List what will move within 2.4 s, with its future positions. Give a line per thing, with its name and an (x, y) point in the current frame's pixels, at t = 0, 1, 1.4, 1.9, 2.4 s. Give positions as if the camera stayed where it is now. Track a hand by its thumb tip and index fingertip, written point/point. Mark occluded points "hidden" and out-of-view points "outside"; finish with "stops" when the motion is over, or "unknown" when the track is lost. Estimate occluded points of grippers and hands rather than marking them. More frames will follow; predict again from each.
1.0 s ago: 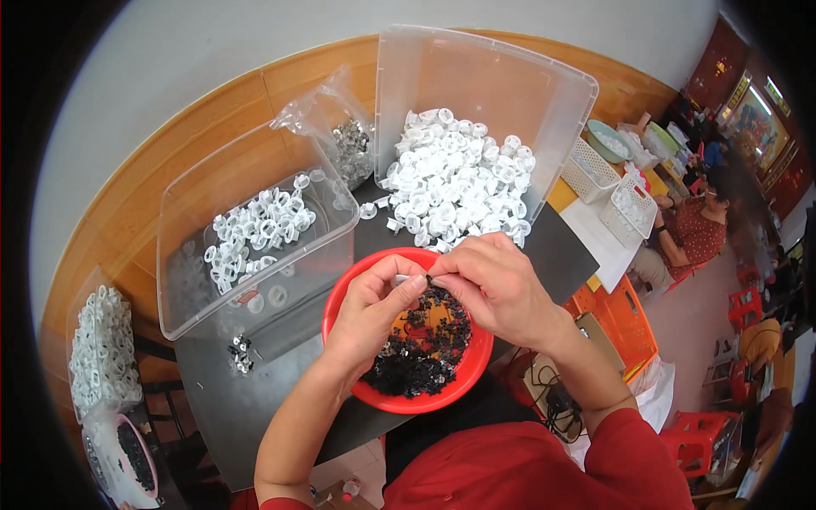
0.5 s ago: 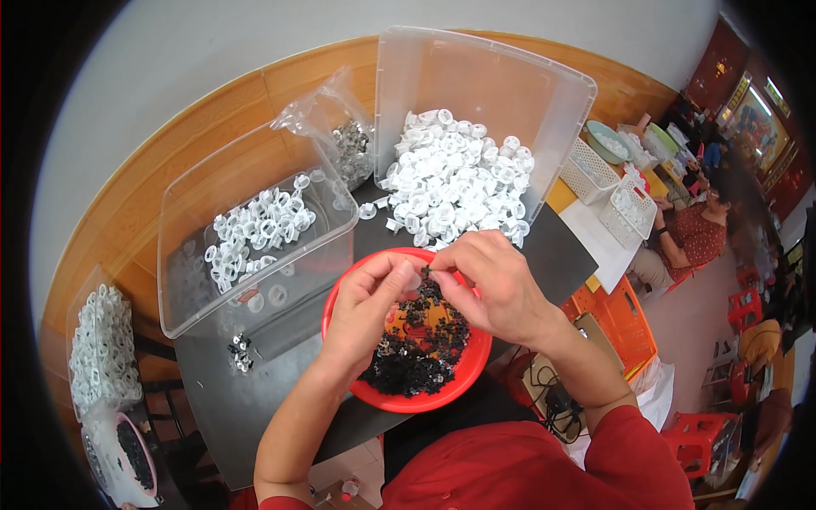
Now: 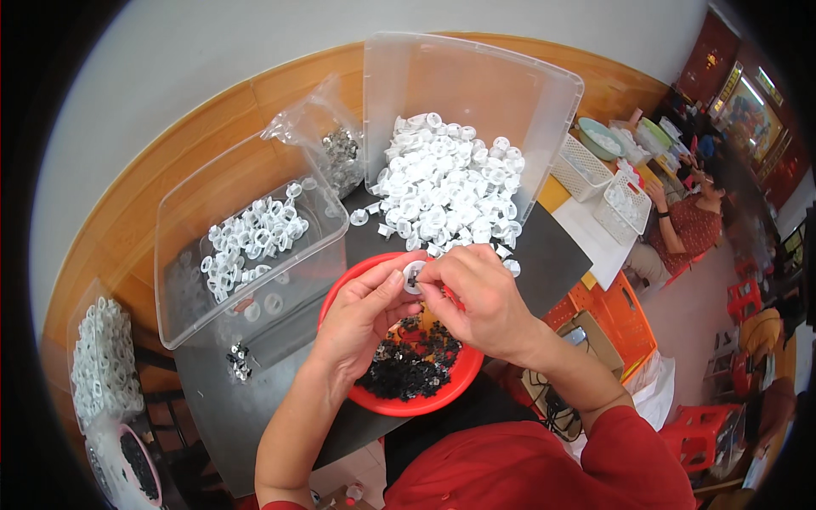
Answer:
white round plastic cap: (414, 277) (400, 268) (407, 276) hidden hidden
left hand: (399, 270)/(419, 257) (388, 264)/(404, 253) (394, 268)/(401, 252) (223, 235)/(285, 211) (286, 233)/(313, 223)
right hand: (430, 291)/(432, 283) (412, 278)/(416, 269) (421, 277)/(417, 267) (376, 218)/(372, 205) (366, 225)/(360, 220)

